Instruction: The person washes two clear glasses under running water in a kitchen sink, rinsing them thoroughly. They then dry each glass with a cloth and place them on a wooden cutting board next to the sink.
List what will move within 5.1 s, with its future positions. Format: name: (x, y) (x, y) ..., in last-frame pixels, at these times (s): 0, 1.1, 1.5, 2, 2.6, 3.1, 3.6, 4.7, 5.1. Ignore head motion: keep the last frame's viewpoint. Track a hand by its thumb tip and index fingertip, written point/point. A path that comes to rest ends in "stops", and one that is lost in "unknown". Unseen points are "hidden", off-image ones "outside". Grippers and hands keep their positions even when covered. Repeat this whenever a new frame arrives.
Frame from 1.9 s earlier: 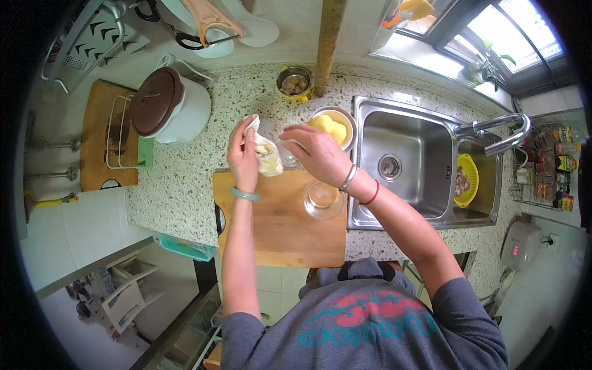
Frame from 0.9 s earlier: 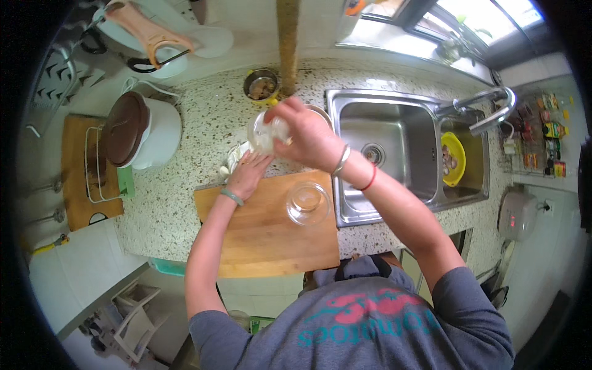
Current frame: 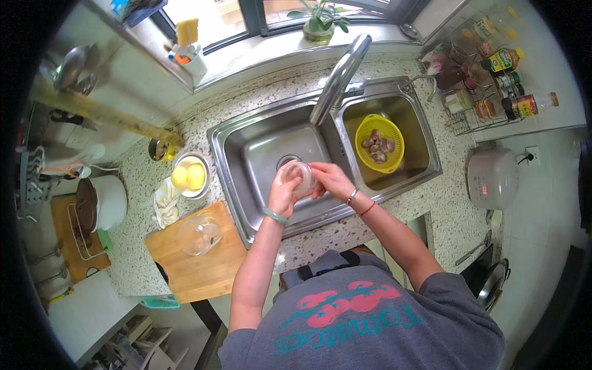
small clear glass: (298, 178) (301, 154) (297, 174) (295, 165) (306, 182) (299, 175) (304, 164) (293, 177) (298, 167)
left hand: (299, 177)/(294, 160) (296, 154)/(292, 147) (281, 160)/(293, 159) (278, 152)/(293, 153) (303, 172)/(296, 168) (287, 166)/(294, 169) (301, 152)/(300, 149) (279, 161)/(293, 163) (286, 167)/(287, 162)
right hand: (313, 164)/(304, 166) (301, 171)/(299, 164) (299, 190)/(303, 181) (303, 152)/(297, 162) (302, 166)/(302, 176) (302, 187)/(299, 177) (302, 155)/(296, 161) (298, 160)/(293, 166) (303, 154)/(294, 161)

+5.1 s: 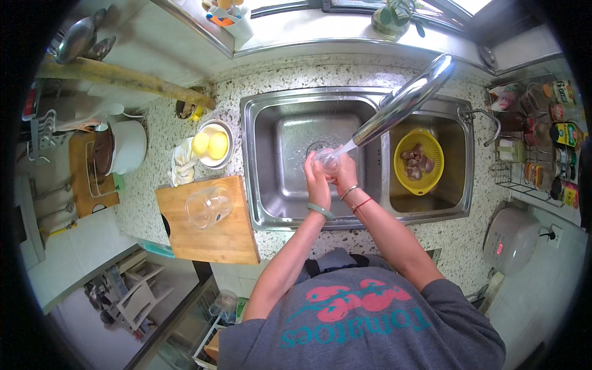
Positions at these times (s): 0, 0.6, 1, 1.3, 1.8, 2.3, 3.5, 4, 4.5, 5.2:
left hand: (314, 159)/(317, 153) (310, 150)/(318, 147) (340, 166)/(334, 150) (310, 143)/(328, 149) (320, 157)/(321, 148) (328, 161)/(327, 159) (322, 157)/(331, 170) (335, 181)/(331, 181) (339, 164)/(334, 165) (303, 151)/(318, 166)
right hand: (336, 150)/(325, 153) (320, 162)/(331, 152) (328, 158)/(326, 166) (331, 150)/(318, 156) (332, 151)/(325, 161) (329, 164)/(333, 153) (340, 159)/(341, 160) (336, 160)/(332, 170) (340, 145)/(335, 153) (320, 165)/(329, 157)

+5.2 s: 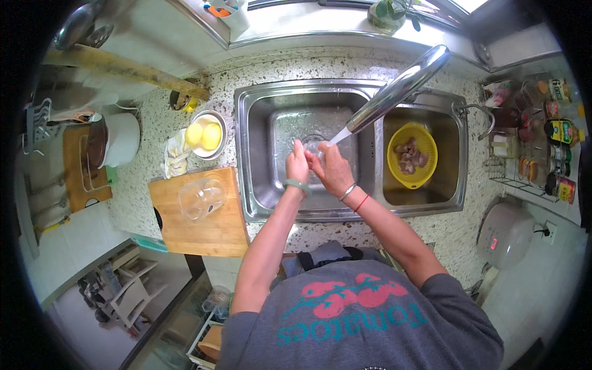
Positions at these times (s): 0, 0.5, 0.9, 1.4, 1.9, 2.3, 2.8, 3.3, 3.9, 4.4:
small clear glass: (313, 154) (315, 152) (320, 150) (316, 152) (322, 151) (318, 152) (319, 152) (324, 163) (318, 146) (319, 156)
left hand: (297, 142)/(312, 158) (313, 161)/(316, 161) (313, 146)/(319, 157) (299, 137)/(315, 151) (321, 153)/(320, 163) (297, 140)/(307, 159) (298, 137)/(307, 154) (317, 143)/(320, 149) (331, 148)/(309, 129) (307, 132)/(318, 143)
right hand: (314, 156)/(323, 149) (325, 148)/(326, 160) (317, 143)/(324, 140) (316, 151)/(327, 141) (332, 146)/(327, 162) (319, 148)/(322, 145) (335, 138)/(322, 143) (336, 145)/(326, 153) (335, 137)/(321, 143) (333, 137)/(324, 137)

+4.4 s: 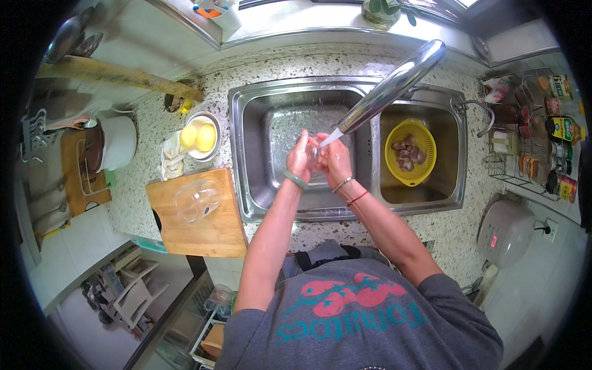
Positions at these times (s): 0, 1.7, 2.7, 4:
left hand: (301, 130)/(314, 142) (290, 145)/(307, 148) (322, 158)/(315, 157) (331, 171)/(313, 140)
right hand: (329, 135)/(319, 135) (312, 143)/(310, 151) (322, 160)/(323, 147) (329, 153)/(318, 156)

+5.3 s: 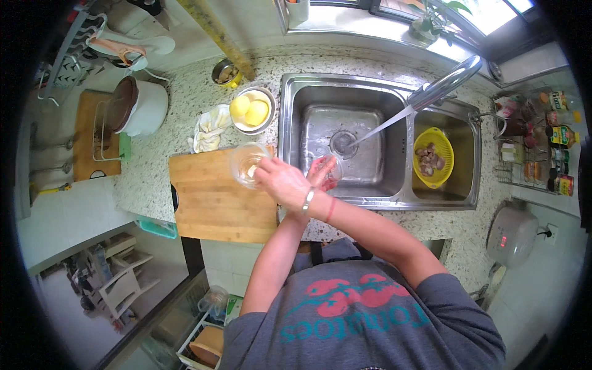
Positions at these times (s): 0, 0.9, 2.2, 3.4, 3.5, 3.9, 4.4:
small clear glass: (327, 170) (261, 159) (241, 170) stops
tall clear glass mug: (252, 165) (355, 141) (346, 146) (339, 149) (337, 149) (359, 140) (334, 161)
left hand: (328, 159)/(326, 157) (276, 162)/(252, 148) (318, 141)/(318, 140) (296, 129)/(304, 130) (278, 128)/(290, 137) (315, 150)/(317, 148) (327, 143)/(326, 134)
right hand: (262, 186)/(263, 178) (354, 156)/(360, 155) (359, 141)/(362, 151) (362, 143)/(362, 155) (364, 142)/(364, 155) (351, 152)/(361, 154) (357, 152)/(356, 166)

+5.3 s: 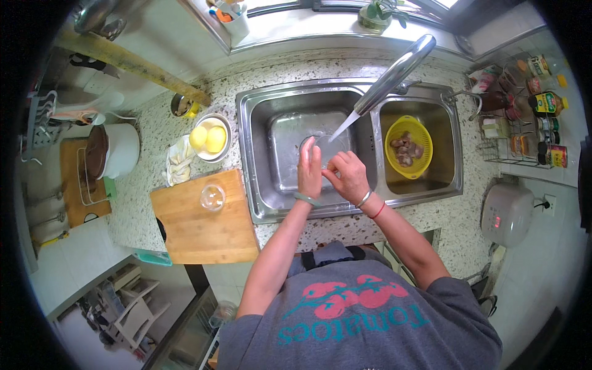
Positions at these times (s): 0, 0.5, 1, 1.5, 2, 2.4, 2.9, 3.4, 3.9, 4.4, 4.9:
tall clear glass mug: (322, 157) (312, 159) (312, 163) (303, 154) (320, 150) (327, 149) (316, 163) (310, 151) (305, 162) (302, 175) (293, 166)
left hand: (314, 148)/(313, 140) (289, 154)/(313, 153) (284, 151)/(295, 151) (315, 159)/(283, 140) (304, 159)/(309, 154) (304, 157)/(306, 153) (301, 155)/(298, 151) (320, 161)/(294, 142) (312, 170)/(288, 153) (290, 168)/(279, 157) (199, 159)/(196, 152)
right hand: (324, 172)/(334, 170) (330, 152)/(334, 158) (335, 148)/(335, 160) (330, 150)/(324, 160) (328, 158)/(333, 155) (330, 166)/(335, 162) (332, 148)/(332, 154) (387, 110)/(390, 107) (397, 94)/(404, 87) (322, 168)/(325, 175) (303, 175)/(316, 181)

